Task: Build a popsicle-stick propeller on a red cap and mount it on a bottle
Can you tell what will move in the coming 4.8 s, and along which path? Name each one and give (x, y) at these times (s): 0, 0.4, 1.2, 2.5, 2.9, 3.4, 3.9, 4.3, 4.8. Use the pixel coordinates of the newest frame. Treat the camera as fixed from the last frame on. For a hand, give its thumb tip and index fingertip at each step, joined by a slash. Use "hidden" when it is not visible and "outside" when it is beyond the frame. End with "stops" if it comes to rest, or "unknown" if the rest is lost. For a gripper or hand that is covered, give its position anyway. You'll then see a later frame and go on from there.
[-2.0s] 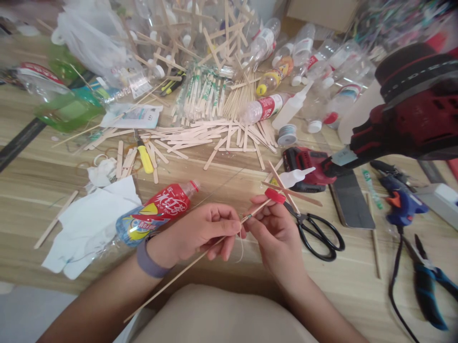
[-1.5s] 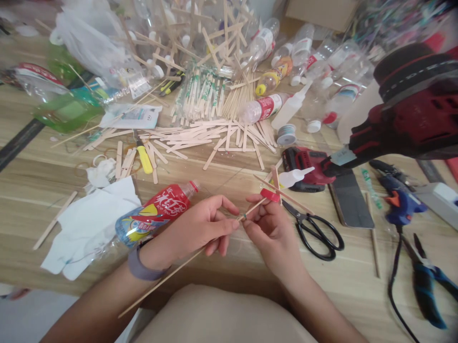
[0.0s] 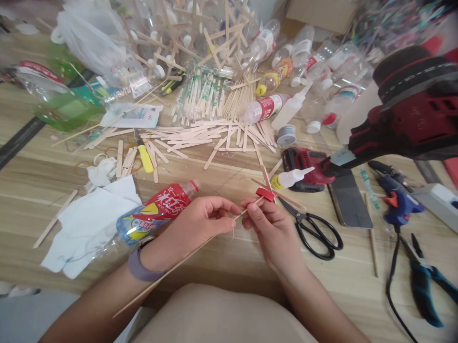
wooden skewer with red cap and stick propeller: (256, 202) (257, 205) (253, 208) (254, 200) (254, 199) (253, 198) (248, 205) stops
thin rubber band: (234, 225) (233, 220) (241, 226) (236, 220) (236, 220) (234, 218) (236, 218) stops
left hand: (237, 222)/(242, 216) (239, 207)/(239, 221) (244, 227)/(235, 229) (242, 217)/(238, 218) (244, 222)/(233, 219) (239, 221)/(233, 227) (237, 221)/(232, 226) (243, 217)/(232, 224) (247, 224)/(230, 225)
right hand: (249, 203)/(242, 208) (249, 207)/(242, 210) (247, 213)/(238, 217) (239, 219)/(230, 218) (243, 217)/(234, 221) (240, 215)/(232, 219) (256, 214)/(246, 208) (240, 212)/(235, 216) (238, 212)/(236, 215)

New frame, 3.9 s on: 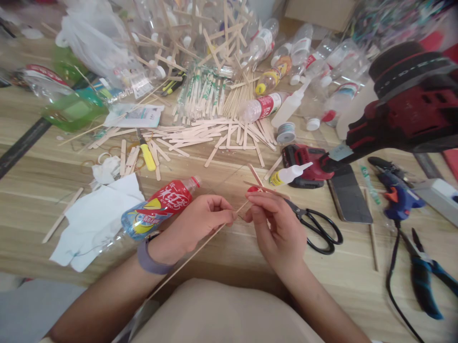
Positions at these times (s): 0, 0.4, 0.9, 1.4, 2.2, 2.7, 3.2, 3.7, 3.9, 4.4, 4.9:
left hand: (238, 216)/(233, 221) (243, 211)/(233, 219) (247, 217)/(230, 220) (246, 217)/(241, 217) (247, 217)/(240, 215) (246, 216)/(236, 214) (246, 217)/(235, 216) (244, 217)/(232, 210) (242, 207)/(235, 226) (238, 213)/(234, 227) (239, 213)/(234, 223)
right hand: (256, 208)/(245, 202) (240, 207)/(235, 211) (238, 206)/(236, 210) (245, 204)/(244, 213) (241, 207)/(242, 212) (241, 207)/(242, 213) (238, 208)/(239, 213) (241, 206)/(239, 212) (243, 204)/(241, 208) (242, 205)/(241, 207) (240, 206)/(239, 207)

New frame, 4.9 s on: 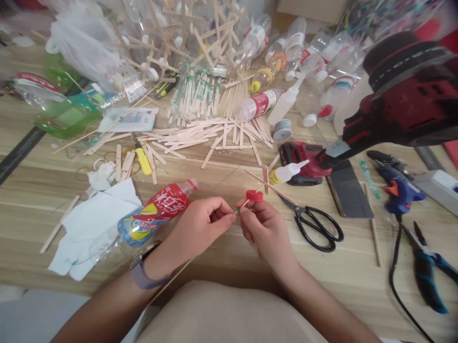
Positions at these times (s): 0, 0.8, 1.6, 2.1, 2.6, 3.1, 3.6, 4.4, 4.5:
wooden skewer with red cap and stick propeller: (248, 201) (245, 200) (253, 200) (297, 191) (366, 203) (340, 183) (301, 200) (249, 202) (249, 203)
left hand: (236, 214)/(232, 225) (233, 213)/(229, 223) (229, 199)/(233, 208) (217, 194)/(218, 200) (206, 188)/(205, 186) (201, 185)/(190, 172) (207, 187)/(211, 176) (239, 213)/(234, 230) (238, 214)/(232, 229)
right hand: (238, 208)/(237, 208) (237, 205)/(237, 211) (245, 203)/(246, 211) (281, 197)/(279, 201) (328, 199)/(318, 203) (336, 178)/(342, 197) (287, 203)/(285, 205) (239, 211)/(240, 219) (238, 212)/(238, 219)

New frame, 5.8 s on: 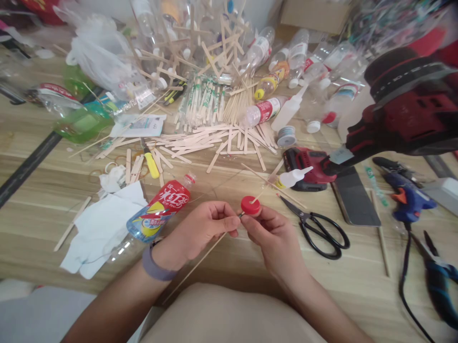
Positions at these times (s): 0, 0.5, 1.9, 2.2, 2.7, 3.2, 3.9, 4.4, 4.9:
wooden skewer with red cap and stick propeller: (247, 209) (247, 210) (237, 200) (234, 200) (233, 200) (234, 200) (237, 201) stops
left hand: (246, 219)/(232, 227) (246, 221)/(231, 227) (238, 208)/(237, 204) (239, 206)/(236, 206) (240, 208)/(234, 205) (238, 209)/(234, 206) (241, 211)/(238, 212) stops
right hand: (241, 216)/(242, 221) (241, 216)/(240, 220) (242, 220)/(232, 209) (250, 213)/(241, 210) (249, 212)/(252, 241) (237, 222)/(241, 228) (247, 213)/(235, 210) (247, 213)/(234, 211) (245, 214)/(233, 214)

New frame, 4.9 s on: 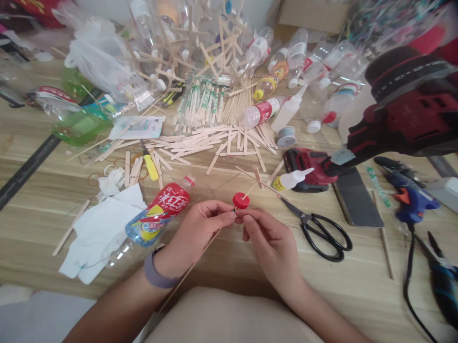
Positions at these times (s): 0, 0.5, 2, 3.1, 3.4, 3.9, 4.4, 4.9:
wooden skewer with red cap and stick propeller: (237, 206) (237, 205) (240, 198) (242, 194) (235, 195) (232, 203) (239, 192) (237, 193)
left hand: (241, 215)/(238, 215) (241, 213)/(235, 215) (240, 209)/(234, 211) (235, 211)/(229, 212) stops
right hand: (245, 217)/(233, 216) (251, 207)/(239, 220) (254, 201)/(249, 222) (249, 207)/(239, 215) (243, 207)/(234, 223) (240, 208)/(231, 217) (243, 207)/(240, 191) (231, 216)/(227, 232)

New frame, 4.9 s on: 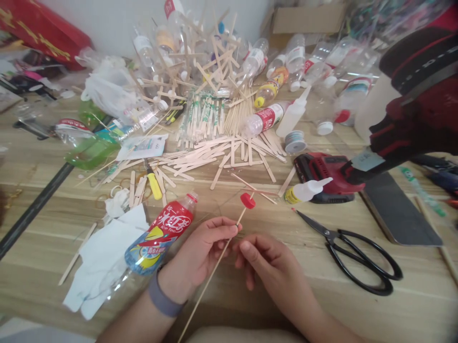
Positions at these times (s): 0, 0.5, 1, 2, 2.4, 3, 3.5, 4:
wooden skewer with red cap and stick propeller: (243, 211) (250, 223) (248, 233) (246, 232) (253, 218) (257, 221) (261, 224) (262, 225)
left hand: (241, 231)/(235, 231) (250, 240)/(245, 241) (250, 245)/(244, 249) (247, 241)/(245, 243) (247, 239)/(246, 237) (251, 245)/(247, 242) (255, 251)/(250, 244) (257, 250)/(247, 239)
right hand: (237, 241)/(236, 258) (224, 251)/(231, 259) (226, 249)/(233, 268) (227, 251)/(239, 270) (254, 232)/(256, 210) (257, 227)/(260, 219) (257, 225)/(259, 225) (258, 224)/(260, 224)

